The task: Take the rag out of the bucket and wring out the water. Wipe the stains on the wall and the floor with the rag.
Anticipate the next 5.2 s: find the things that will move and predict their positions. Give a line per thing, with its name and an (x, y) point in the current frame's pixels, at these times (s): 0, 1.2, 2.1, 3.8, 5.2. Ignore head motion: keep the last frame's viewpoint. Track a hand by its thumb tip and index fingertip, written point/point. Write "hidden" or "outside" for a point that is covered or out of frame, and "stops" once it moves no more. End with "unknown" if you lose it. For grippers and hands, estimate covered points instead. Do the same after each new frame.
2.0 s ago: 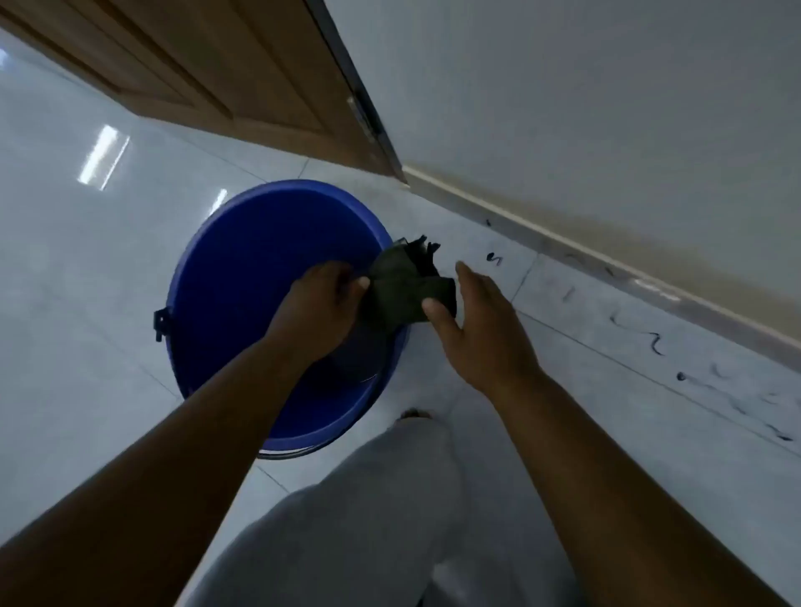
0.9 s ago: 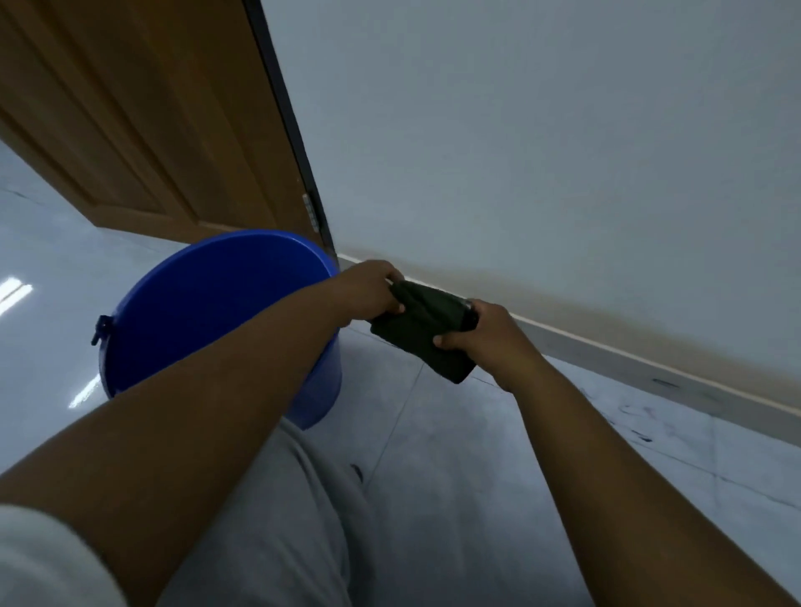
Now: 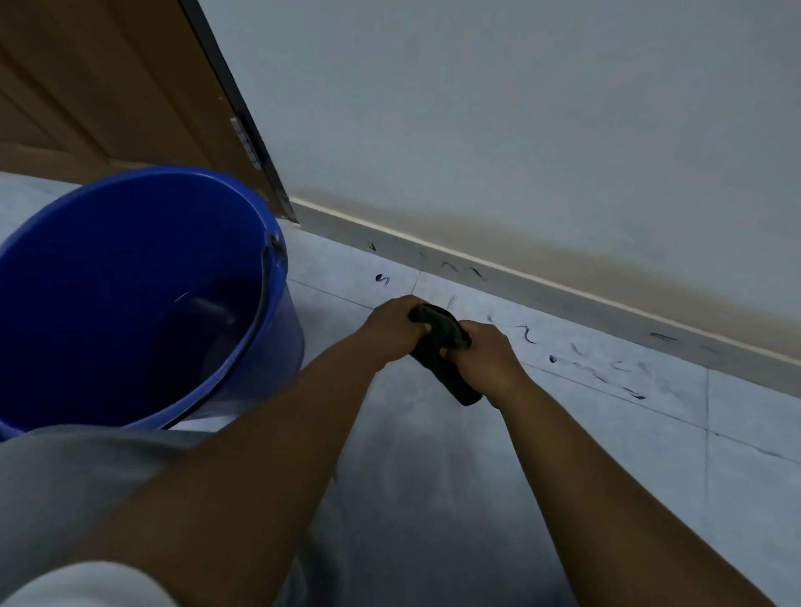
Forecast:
dark green rag: (442, 348) (385, 257) (424, 266) (369, 248) (602, 324)
left hand: (423, 324)/(427, 315) (401, 333)/(376, 311) (400, 332)/(375, 311) (412, 336)/(385, 318) (498, 375)/(475, 346)
right hand: (445, 349)/(444, 344) (396, 275)/(381, 256) (437, 286)/(415, 264) (378, 271)/(362, 245) (623, 346)/(595, 323)

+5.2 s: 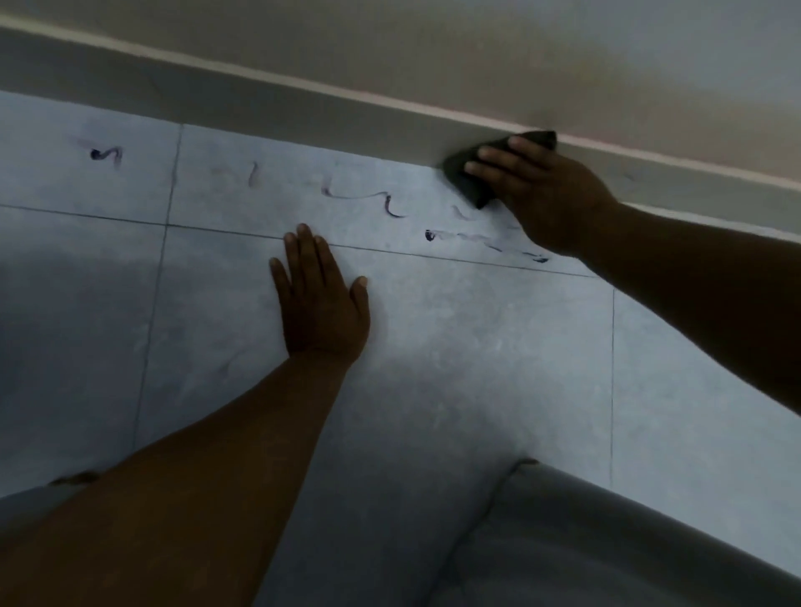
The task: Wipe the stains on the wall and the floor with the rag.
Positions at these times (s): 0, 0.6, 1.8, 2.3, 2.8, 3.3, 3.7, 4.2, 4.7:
dark green rag: (493, 165) (633, 193) (659, 196) (651, 227) (643, 231) (560, 244) (595, 225) (417, 248) (431, 188)
left hand: (356, 279)/(313, 241) (360, 276)/(312, 237) (362, 274)/(312, 235) (363, 274)/(312, 235) (363, 275)/(314, 235) (327, 285)/(300, 237) (320, 291)/(297, 237) stops
right hand: (522, 194)/(482, 166) (665, 211)/(618, 191) (589, 187)/(659, 209) (639, 285)/(653, 227) (615, 232)/(655, 221) (548, 271)/(574, 232) (566, 243)/(598, 215) (414, 290)/(418, 245) (391, 205)/(428, 176)

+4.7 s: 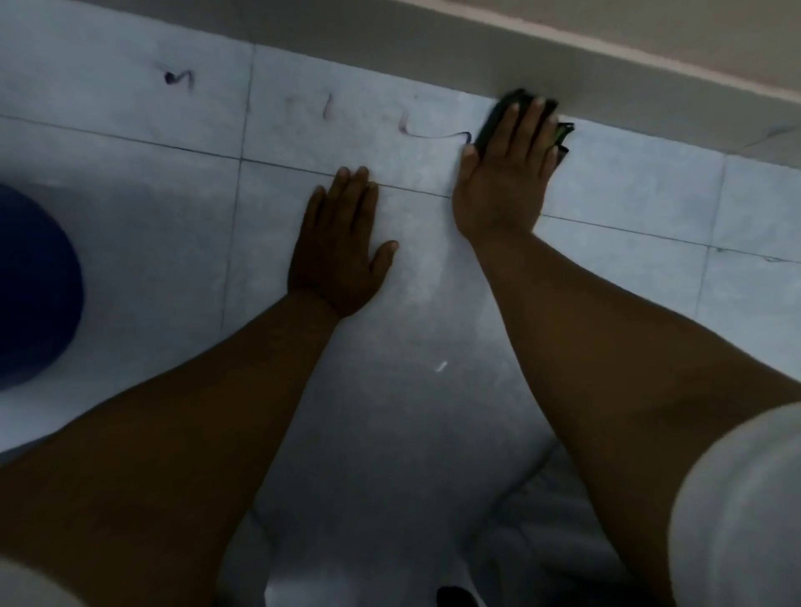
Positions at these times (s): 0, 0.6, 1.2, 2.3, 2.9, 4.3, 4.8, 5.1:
dark green rag: (519, 129) (502, 132) (438, 142) (206, 96) (143, 106) (441, 159) (313, 282) (397, 251)
left hand: (390, 235)/(365, 181) (282, 230)/(230, 182) (279, 229)/(227, 183) (217, 230)/(160, 194) (219, 231)/(163, 195) (223, 232)/(171, 193) (209, 221)/(203, 193) unknown
right hand: (473, 146)/(516, 114) (461, 160)/(509, 121) (403, 173)/(443, 128) (235, 138)/(201, 85) (202, 104)/(135, 104) (423, 181)/(423, 172) (301, 302)/(290, 282) unknown

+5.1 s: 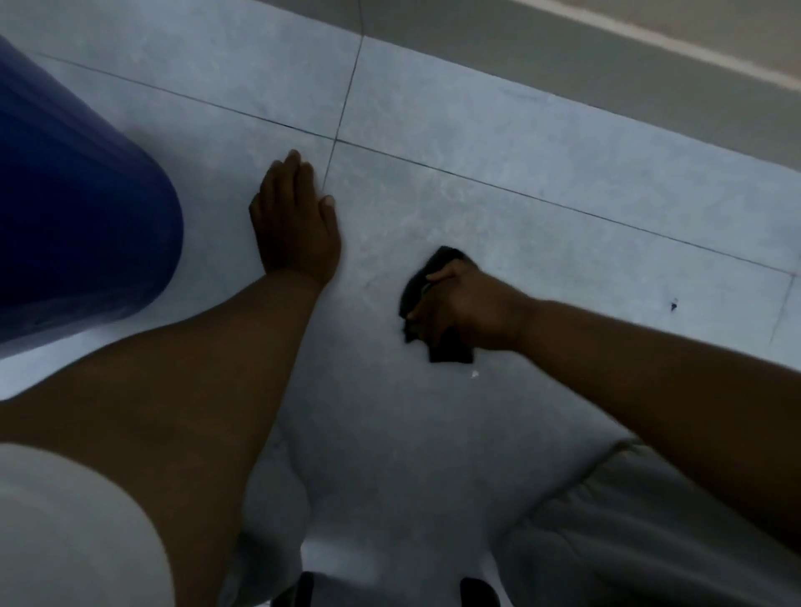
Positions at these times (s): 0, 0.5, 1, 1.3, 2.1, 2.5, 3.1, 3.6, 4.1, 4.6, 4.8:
dark green rag: (470, 242) (610, 209) (639, 301) (760, 290) (751, 283) (764, 283) (783, 270) outside (631, 306) (510, 299) (500, 306)

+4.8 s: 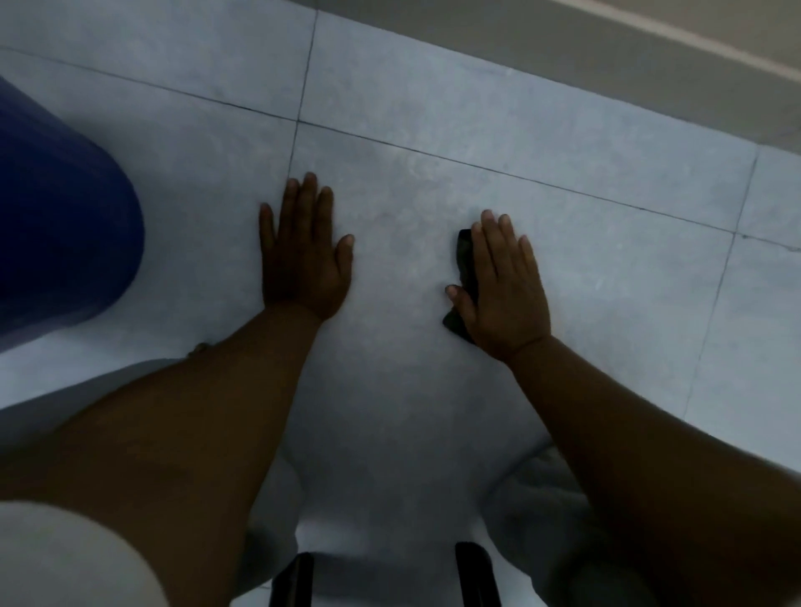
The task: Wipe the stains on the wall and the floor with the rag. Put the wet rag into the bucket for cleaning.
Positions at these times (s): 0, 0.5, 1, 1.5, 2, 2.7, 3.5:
dark green rag: (473, 280) (456, 275) (413, 266) (427, 274) (409, 289) (191, 82) outside
left hand: (346, 235)/(321, 189) (344, 236)/(319, 189) (346, 236)/(321, 190) (353, 240)/(329, 195) (345, 302)/(321, 246) (70, 11)/(88, 14) outside
right hand: (453, 282)/(482, 227) (430, 275)/(467, 219) (391, 266)/(409, 211) (423, 313)/(447, 241) (411, 330)/(398, 289) outside outside

